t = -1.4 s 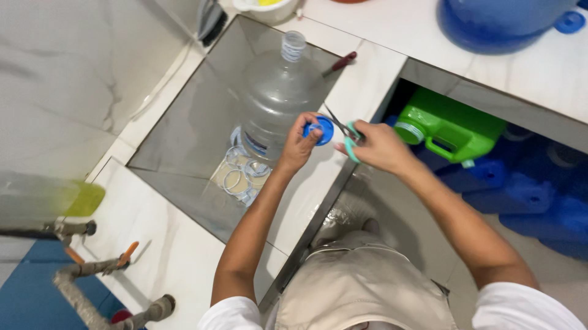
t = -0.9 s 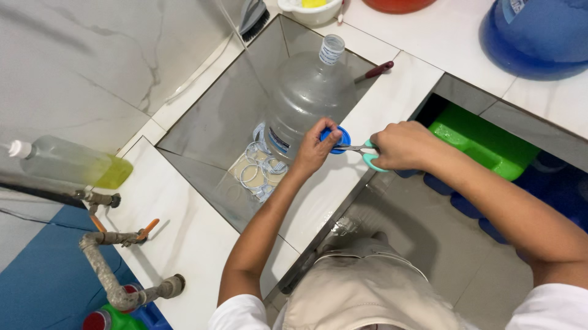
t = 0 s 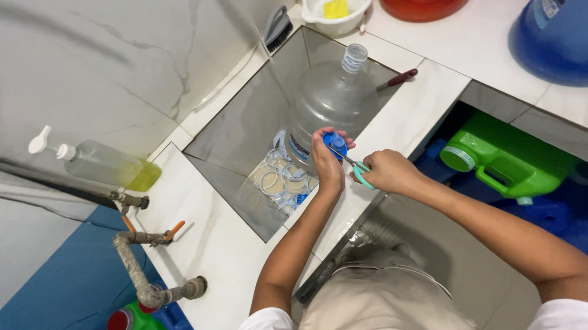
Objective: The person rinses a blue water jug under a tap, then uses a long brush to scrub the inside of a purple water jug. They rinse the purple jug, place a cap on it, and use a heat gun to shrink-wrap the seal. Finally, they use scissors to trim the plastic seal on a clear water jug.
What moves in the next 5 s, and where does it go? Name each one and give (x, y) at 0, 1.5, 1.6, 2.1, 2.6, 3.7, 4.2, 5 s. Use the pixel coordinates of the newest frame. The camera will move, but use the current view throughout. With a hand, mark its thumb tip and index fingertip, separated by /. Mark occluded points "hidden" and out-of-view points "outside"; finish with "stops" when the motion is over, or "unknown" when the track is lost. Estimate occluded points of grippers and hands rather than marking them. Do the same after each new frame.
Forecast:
blue bottle cap: (334, 145) (226, 148) (231, 136) (257, 69) (380, 45) hidden (398, 48) (398, 48)
mint-handled scissors: (355, 166) (203, 241) (203, 241) (203, 241) (203, 241) (203, 246) (228, 159) (282, 107)
clear water jug: (331, 110) (331, 110) (331, 110) (331, 110) (327, 110) (283, 154) (282, 159) (282, 133)
left hand: (315, 135)/(332, 129) (226, 144)/(228, 140) (230, 131)/(232, 129) (250, 64)/(253, 64) (343, 69)/(343, 72) (239, 178)/(235, 177) (243, 163)/(239, 158) (256, 133)/(248, 121)
right hand: (351, 178)/(371, 181) (235, 228)/(229, 225) (254, 193)/(253, 192) (248, 63)/(244, 65) (379, 42)/(375, 42) (220, 236)/(216, 231) (241, 168)/(238, 169) (285, 104)/(288, 130)

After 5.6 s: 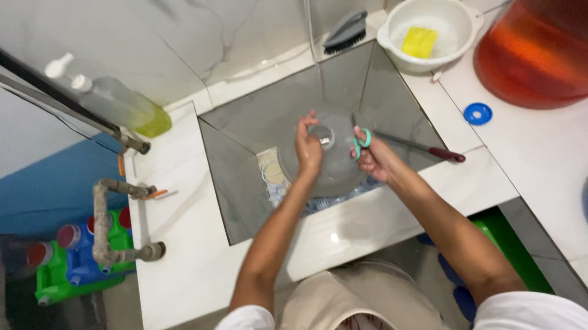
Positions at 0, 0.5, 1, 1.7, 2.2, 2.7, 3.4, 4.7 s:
mint-handled scissors: (359, 138) (327, 119) (352, 118) (339, 137) (331, 131) (338, 127) (335, 105) (342, 127)
clear water jug: (323, 153) (323, 149) (336, 149) (326, 138) (324, 139) (322, 146) stops
left hand: (315, 140)/(317, 122) (301, 131)/(302, 113) (317, 125)/(319, 109) (297, 111)/(302, 96) (292, 112)/(296, 97) (293, 124)/(299, 109) (304, 124)/(310, 110) (298, 118)/(306, 105)
right hand: (351, 130)/(350, 147) (320, 131)/(323, 117) (338, 126)/(338, 120) (343, 129)/(326, 154) (333, 124)/(316, 149) (327, 120)/(324, 136) (322, 121)/(326, 115) (331, 127)/(326, 137)

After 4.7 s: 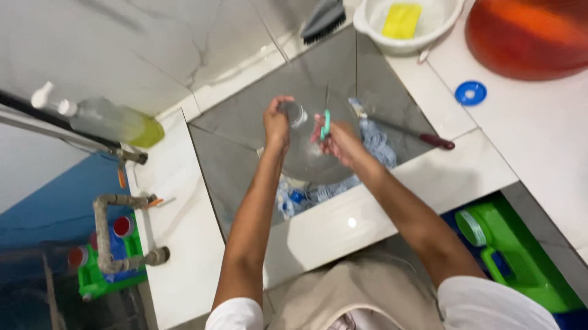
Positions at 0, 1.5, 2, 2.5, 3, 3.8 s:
mint-handled scissors: (326, 119) (313, 110) (306, 87) (301, 71) (292, 64) (422, 102)
clear water jug: (314, 140) (319, 135) (313, 139) (307, 144) (305, 142) (316, 122)
left hand: (286, 112)/(292, 98) (299, 97)/(307, 85) (286, 107)/(292, 90) (279, 122)/(278, 97) (267, 124)/(262, 101) (288, 58)/(295, 56)
right hand: (319, 118)/(317, 129) (319, 116)/(319, 103) (305, 99)/(305, 93) (299, 85)/(299, 80) (298, 68)/(304, 59) (429, 111)/(438, 100)

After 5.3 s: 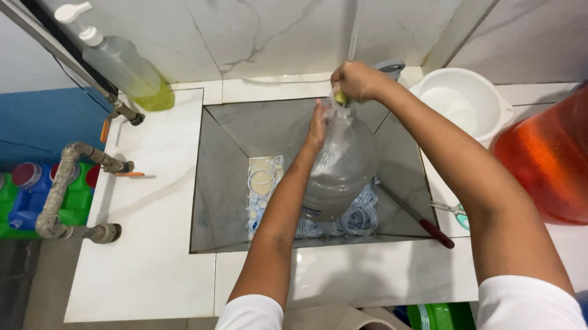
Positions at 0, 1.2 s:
left hand: (317, 92)/(331, 95) (312, 104)/(320, 108)
right hand: (346, 89)/(335, 88) (314, 88)/(329, 99)

